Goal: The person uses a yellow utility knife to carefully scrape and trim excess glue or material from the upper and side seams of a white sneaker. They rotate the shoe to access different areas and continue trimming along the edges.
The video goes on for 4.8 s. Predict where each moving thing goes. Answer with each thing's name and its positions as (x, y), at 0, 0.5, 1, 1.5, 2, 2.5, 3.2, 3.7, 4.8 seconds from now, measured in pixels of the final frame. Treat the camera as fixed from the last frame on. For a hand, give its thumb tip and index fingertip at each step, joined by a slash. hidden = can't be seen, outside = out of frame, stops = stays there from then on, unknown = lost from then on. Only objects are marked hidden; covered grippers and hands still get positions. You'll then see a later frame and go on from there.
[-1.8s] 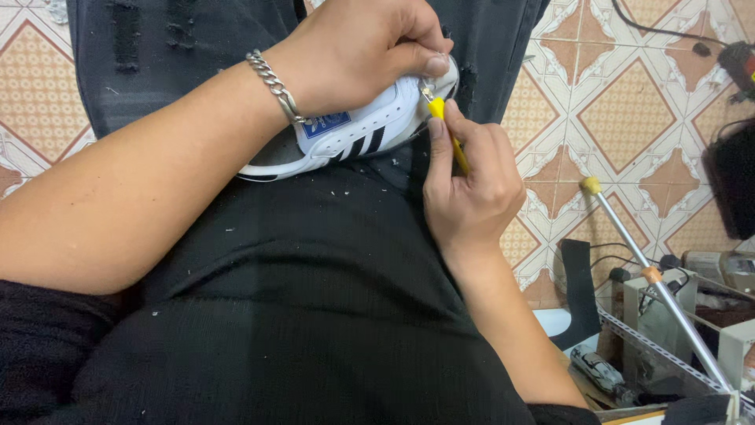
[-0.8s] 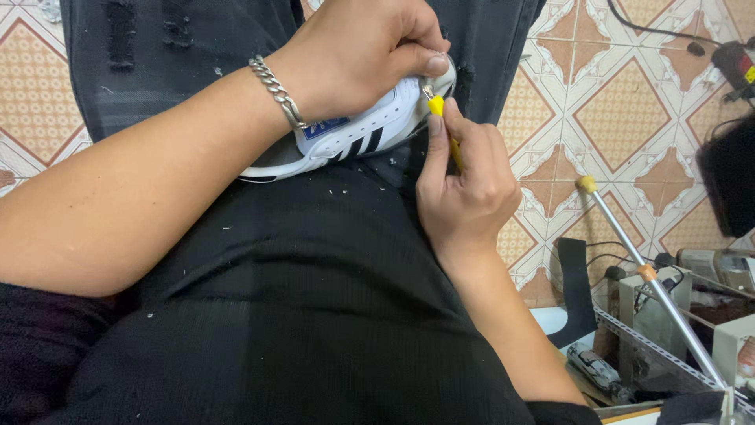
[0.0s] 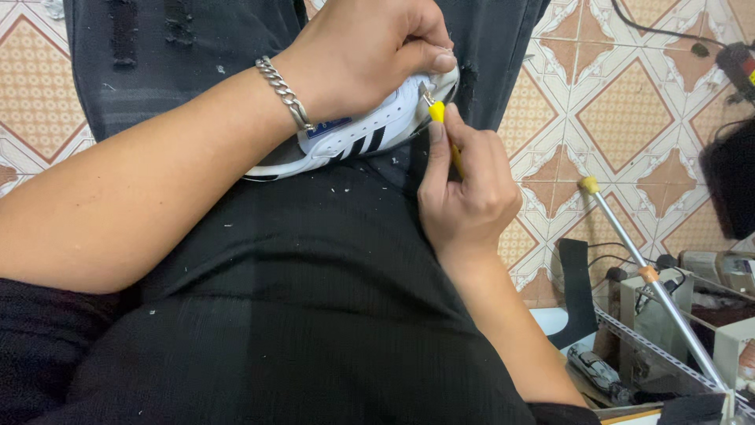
yellow utility knife: (453, 146) (458, 145) (458, 145) (459, 145) (462, 149) (461, 146) (463, 149) (462, 144) (475, 152)
right hand: (444, 124)/(445, 118) (450, 121)/(452, 120) (449, 121)/(450, 116) (449, 124)/(451, 116) (455, 124)/(454, 122) (454, 120)/(455, 119) (455, 124)/(456, 121) (453, 119)/(455, 116) (467, 134)/(471, 126)

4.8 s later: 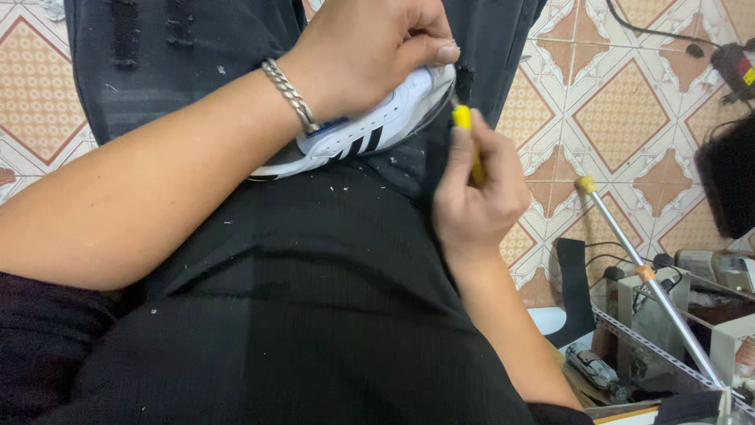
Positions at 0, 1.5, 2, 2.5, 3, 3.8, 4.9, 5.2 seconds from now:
white sneaker with black stripes: (353, 131) (348, 98) (367, 118) (380, 98) (377, 106) (375, 123) (374, 130) (374, 132)
yellow utility knife: (473, 151) (515, 125) (523, 66) (497, 43) (510, 93) (512, 133) (518, 114) (519, 116)
left hand: (453, 50)/(442, 56) outside (454, 41)/(445, 40) (380, 63)/(400, 70) (409, 141)/(430, 46) (384, 160)/(384, 81) (359, 126)/(356, 68) (359, 129)/(355, 73)
right hand: (465, 133)/(469, 125) (515, 121)/(529, 107) (462, 89)/(502, 31) (469, 42)/(479, 23) (449, 96)/(472, 72) (429, 144)/(476, 102) (448, 138)/(478, 93) (447, 139)/(482, 94)

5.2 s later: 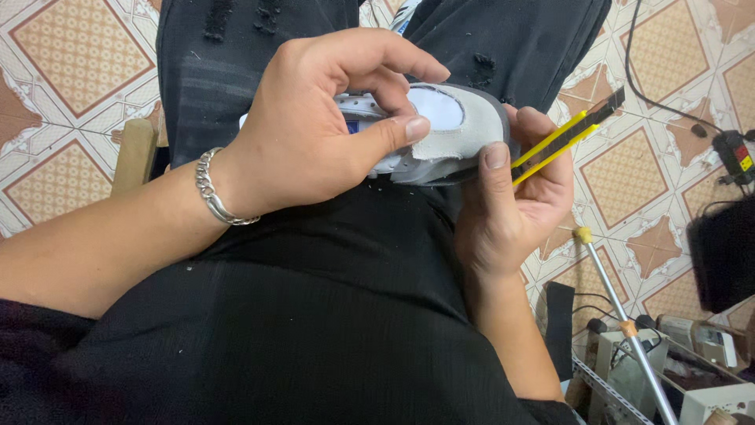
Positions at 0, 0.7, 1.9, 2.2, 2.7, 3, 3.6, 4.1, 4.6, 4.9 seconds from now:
white sneaker with black stripes: (429, 135) (431, 136) (459, 102) (438, 125) (421, 121) (412, 109) (390, 118) (358, 137) (349, 147) (342, 118)
yellow utility knife: (559, 143) (558, 144) (543, 128) (494, 141) (488, 146) (483, 151) (489, 135) (644, 175) (526, 137) (550, 114)
left hand: (425, 126)/(436, 78) (427, 125)/(436, 89) (450, 154)/(465, 27) (469, 104)/(454, 6) (448, 29)/outside outside (400, 83)/outside (329, 107)/outside (302, 11)/outside outside
right hand: (493, 152)/(528, 120) (494, 153)/(527, 121) (501, 151)/(512, 127) (449, 192)/(487, 114) (435, 189)/(484, 111) (425, 185)/(484, 116) (461, 167)/(489, 116) (640, 202)/outside (522, 117)/(497, 132) (426, 105)/(521, 101)

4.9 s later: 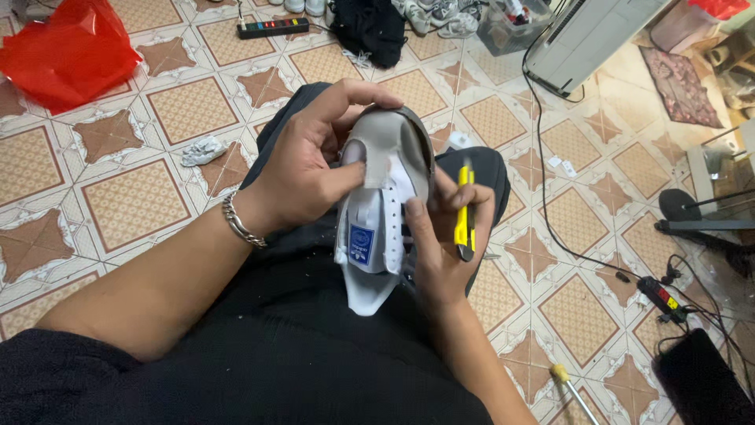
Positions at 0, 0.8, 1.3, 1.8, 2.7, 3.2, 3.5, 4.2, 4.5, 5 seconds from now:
yellow utility knife: (465, 210) (466, 188) (485, 206) (447, 238) (442, 248) (457, 222) (450, 226) (444, 234) (441, 233) (451, 235)
left hand: (376, 162)/(395, 108) (364, 126)/(386, 130) (391, 130)/(380, 133) (406, 142)/(384, 143) (407, 146)/(377, 150) (399, 146)/(383, 145) (396, 140)/(382, 144) (396, 133)/(390, 141) (398, 136)/(392, 141) (392, 137)/(386, 144)
right hand: (413, 207)/(453, 206) (406, 182)/(451, 182) (515, 214)/(499, 171) (408, 207)/(446, 212) (404, 202)/(424, 218) (432, 195)/(454, 196) (422, 199)/(444, 194) (397, 178)/(422, 189) (404, 179)/(423, 189) (414, 186)/(434, 194)

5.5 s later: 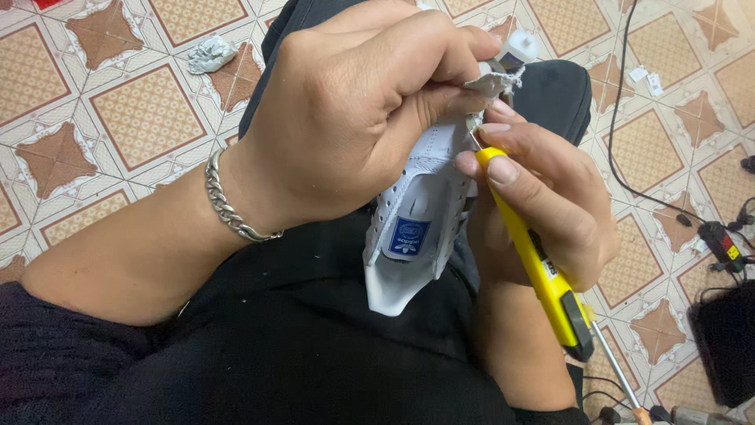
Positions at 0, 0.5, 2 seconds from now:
yellow utility knife: (533, 250) (536, 258) (580, 239)
left hand: (461, 69)/(452, 89) (465, 70)/(449, 85) (435, 117)/(473, 69)
right hand: (467, 148)/(501, 170) (476, 162)/(512, 177) (577, 155)/(605, 128)

